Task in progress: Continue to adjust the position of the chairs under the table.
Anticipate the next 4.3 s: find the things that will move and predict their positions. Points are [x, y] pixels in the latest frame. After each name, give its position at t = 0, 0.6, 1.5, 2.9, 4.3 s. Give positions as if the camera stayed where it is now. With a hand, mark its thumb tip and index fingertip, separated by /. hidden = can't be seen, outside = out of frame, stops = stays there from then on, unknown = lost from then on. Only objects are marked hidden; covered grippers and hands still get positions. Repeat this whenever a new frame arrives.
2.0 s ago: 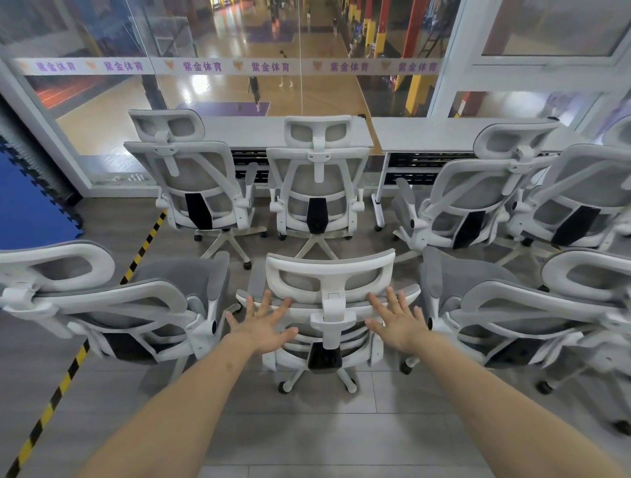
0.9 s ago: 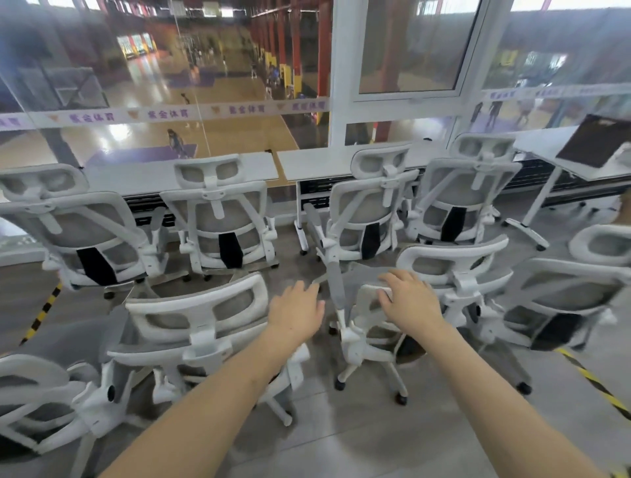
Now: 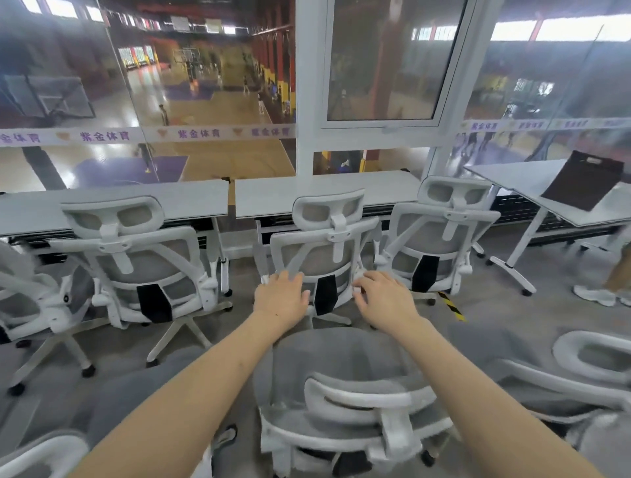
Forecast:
white mesh office chair: [320, 261] [320, 261] [323, 252] [315, 240] [316, 251]
left hand: [306, 289]/[298, 275] [318, 249]/[309, 244] [320, 236]/[311, 222] [306, 229]/[297, 213] [330, 258]/[322, 248]
right hand: [357, 290]/[357, 286] [357, 245]/[356, 247] [354, 230]/[352, 215] [340, 223]/[339, 210] [391, 244]/[388, 240]

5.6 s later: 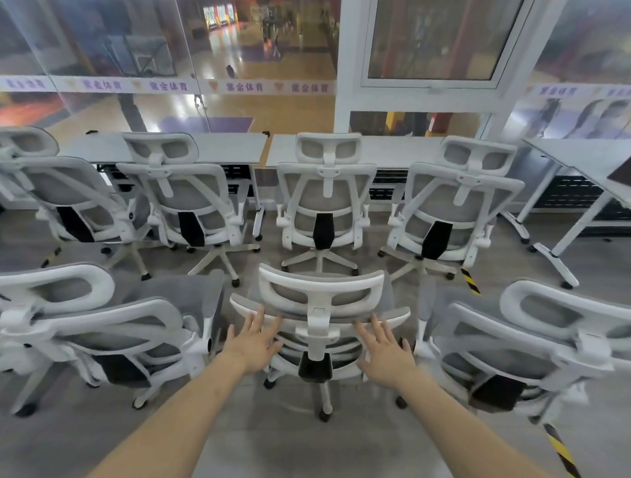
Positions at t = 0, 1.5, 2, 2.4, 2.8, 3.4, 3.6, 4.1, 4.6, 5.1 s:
white mesh office chair: [318, 327] [330, 321] [327, 330] [330, 335] [332, 338] [334, 337] [332, 332] [329, 327] stops
left hand: [280, 339]/[280, 314] [308, 326]/[301, 299] [296, 342]/[291, 314] [297, 348]/[293, 319] [303, 357]/[297, 325] [306, 357]/[300, 323] [304, 351]/[298, 316] [301, 343]/[295, 309] [306, 344]/[298, 310] [306, 345]/[299, 311]
right hand: [360, 357]/[358, 319] [372, 325]/[375, 296] [365, 343]/[372, 314] [366, 352]/[374, 321] [372, 359]/[380, 324] [379, 355]/[383, 320] [376, 348]/[380, 313] [370, 341]/[374, 307] [375, 341]/[377, 308] [376, 340]/[378, 307]

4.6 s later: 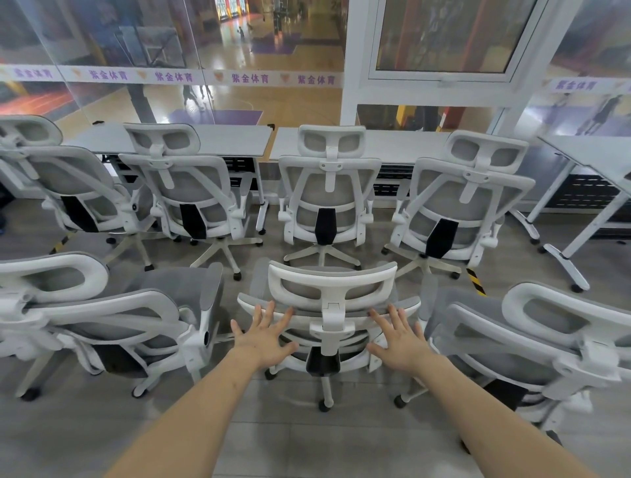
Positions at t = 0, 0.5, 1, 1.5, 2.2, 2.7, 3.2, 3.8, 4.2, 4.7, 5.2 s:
white mesh office chair: [329, 325] [330, 323] [331, 326] [227, 320] stops
white mesh office chair: [454, 204] [454, 204] [454, 204] [454, 204] [454, 204] [454, 204] [457, 200] [460, 200] [476, 203] [473, 202] [475, 195]
left hand: [297, 342]/[291, 307] [297, 343]/[292, 308] [301, 339]/[298, 315] [468, 320]/[460, 303] [529, 228]/[516, 219] [503, 189]/[492, 183] [468, 175]/[465, 160] [472, 182]/[469, 164] [495, 182]/[490, 170] [494, 185]/[485, 170] [491, 180]/[485, 165]
right hand: [369, 341]/[372, 307] [369, 340]/[373, 306] [378, 335]/[379, 310] [544, 319]/[545, 313] [601, 229]/[594, 228] [554, 191]/[550, 194] [509, 184]/[508, 169] [517, 185]/[514, 172] [531, 185]/[529, 173] [527, 186]/[524, 172] [525, 180]/[521, 167]

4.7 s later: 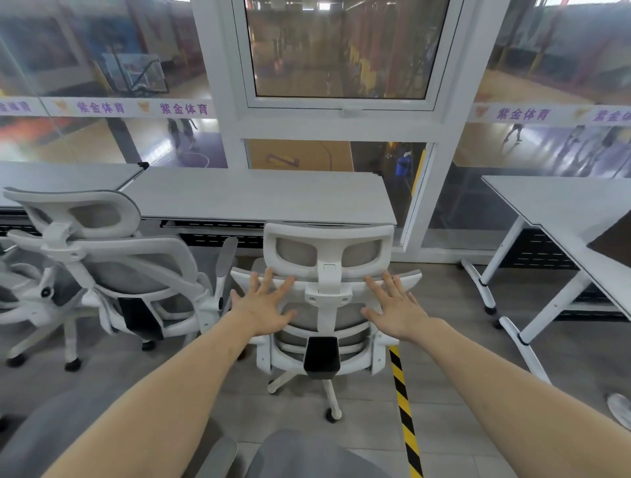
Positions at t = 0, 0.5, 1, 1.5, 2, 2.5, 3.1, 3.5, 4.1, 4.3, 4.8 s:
white mesh office chair: [325, 304] [332, 290] [331, 278] [326, 273] [322, 273] [321, 273] [320, 273] [319, 272] [318, 289] stops
left hand: [297, 309]/[293, 274] [304, 293]/[303, 261] [305, 278]/[304, 246] [300, 274]/[298, 244] [293, 271]/[292, 243] [290, 272]/[291, 242] [290, 273]/[292, 242] [284, 271]/[288, 251] [203, 383]/[219, 329] outside/[126, 464] outside
right hand: [363, 307]/[368, 275] [369, 290]/[373, 262] [366, 273]/[370, 248] [358, 268]/[362, 243] [353, 267]/[358, 244] [350, 266]/[357, 244] [349, 266]/[357, 243] [354, 270]/[357, 259] [344, 386]/[353, 379] outside unknown

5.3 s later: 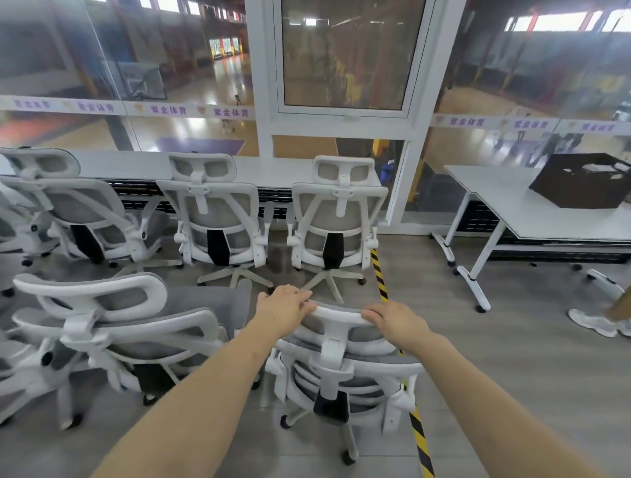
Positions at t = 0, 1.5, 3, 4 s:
white mesh office chair: [338, 365] [361, 346] [351, 333] [353, 333]
left hand: [309, 301]/[308, 293] [325, 356]/[321, 330] [315, 347]/[314, 318] [319, 346]/[317, 317]
right hand: [363, 309]/[362, 315] [402, 353]/[403, 328] [387, 340]/[388, 317] [388, 340]/[391, 313]

